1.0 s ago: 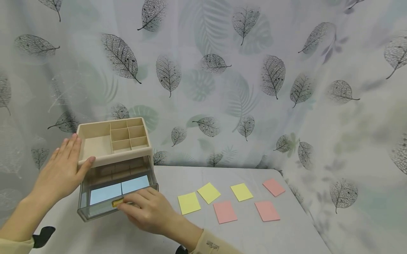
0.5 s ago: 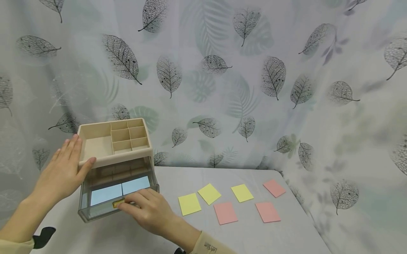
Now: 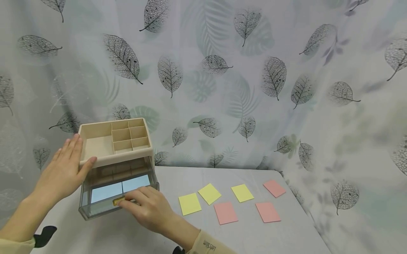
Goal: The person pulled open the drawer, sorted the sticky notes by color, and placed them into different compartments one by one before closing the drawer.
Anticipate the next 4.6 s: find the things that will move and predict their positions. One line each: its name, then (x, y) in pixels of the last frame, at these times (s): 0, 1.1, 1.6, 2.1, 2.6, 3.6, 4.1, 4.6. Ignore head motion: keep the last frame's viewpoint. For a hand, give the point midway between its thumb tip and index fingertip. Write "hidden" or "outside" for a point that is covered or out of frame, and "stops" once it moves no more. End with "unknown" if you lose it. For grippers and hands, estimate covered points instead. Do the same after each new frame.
translucent gray drawer with gold handle: (119, 190) (118, 183) (117, 180) (118, 177) (119, 173) (118, 169) stops
right hand: (123, 203) (120, 192) (120, 185) (120, 178) (121, 173) (121, 169) (124, 182) (124, 185)

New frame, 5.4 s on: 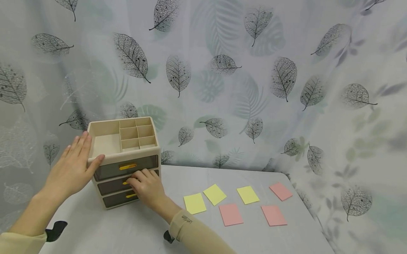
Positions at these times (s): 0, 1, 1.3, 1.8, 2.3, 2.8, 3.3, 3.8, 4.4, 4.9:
translucent gray drawer with gold handle: (128, 183) (128, 187) (128, 188) (128, 192) (129, 197) (129, 202) stops
right hand: (131, 181) (131, 185) (130, 188) (131, 195) (133, 204) (132, 213) (133, 216) (135, 216) (168, 198) (188, 193)

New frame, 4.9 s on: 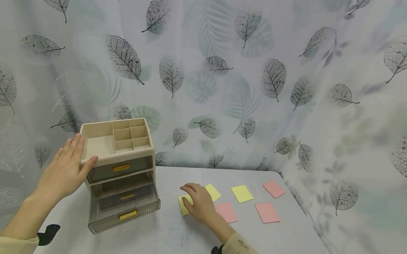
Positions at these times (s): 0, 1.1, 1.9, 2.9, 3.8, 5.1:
yellow sticky note pad: (188, 204) (189, 204) (191, 204) (191, 205) (185, 194) (150, 186)
right hand: (183, 193) (193, 200) (193, 200) (195, 196) (190, 186) (158, 177)

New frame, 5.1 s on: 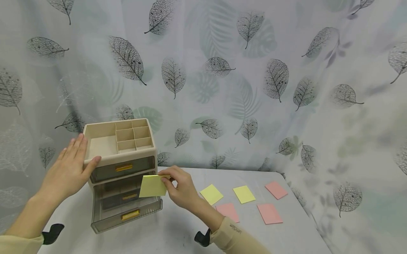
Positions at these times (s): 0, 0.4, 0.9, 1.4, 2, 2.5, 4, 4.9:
yellow sticky note pad: (153, 186) (138, 190) (124, 198) (114, 206) stops
right hand: (161, 178) (146, 182) (131, 189) (120, 198) (118, 200) (118, 202) (136, 186) (182, 180)

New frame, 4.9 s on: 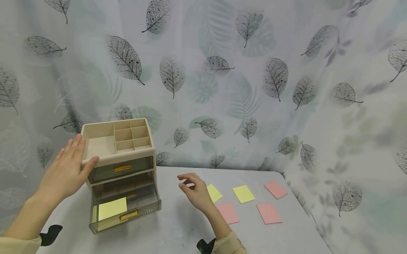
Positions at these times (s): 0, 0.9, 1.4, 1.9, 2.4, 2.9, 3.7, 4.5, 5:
yellow sticky note pad: (212, 193) (212, 193) (209, 195) (210, 195) (211, 195) (211, 194) (206, 192) (189, 182) (176, 176)
right hand: (181, 181) (209, 182) (209, 187) (210, 191) (210, 191) (213, 187) (209, 183) (195, 174) (183, 168)

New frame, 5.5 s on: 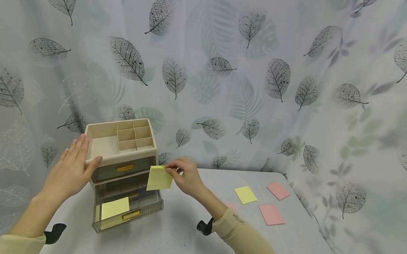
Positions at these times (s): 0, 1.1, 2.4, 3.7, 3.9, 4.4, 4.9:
yellow sticky note pad: (160, 178) (139, 198) stops
right hand: (167, 170) (142, 191) (143, 192) (154, 182) (163, 179) (189, 177) (213, 179)

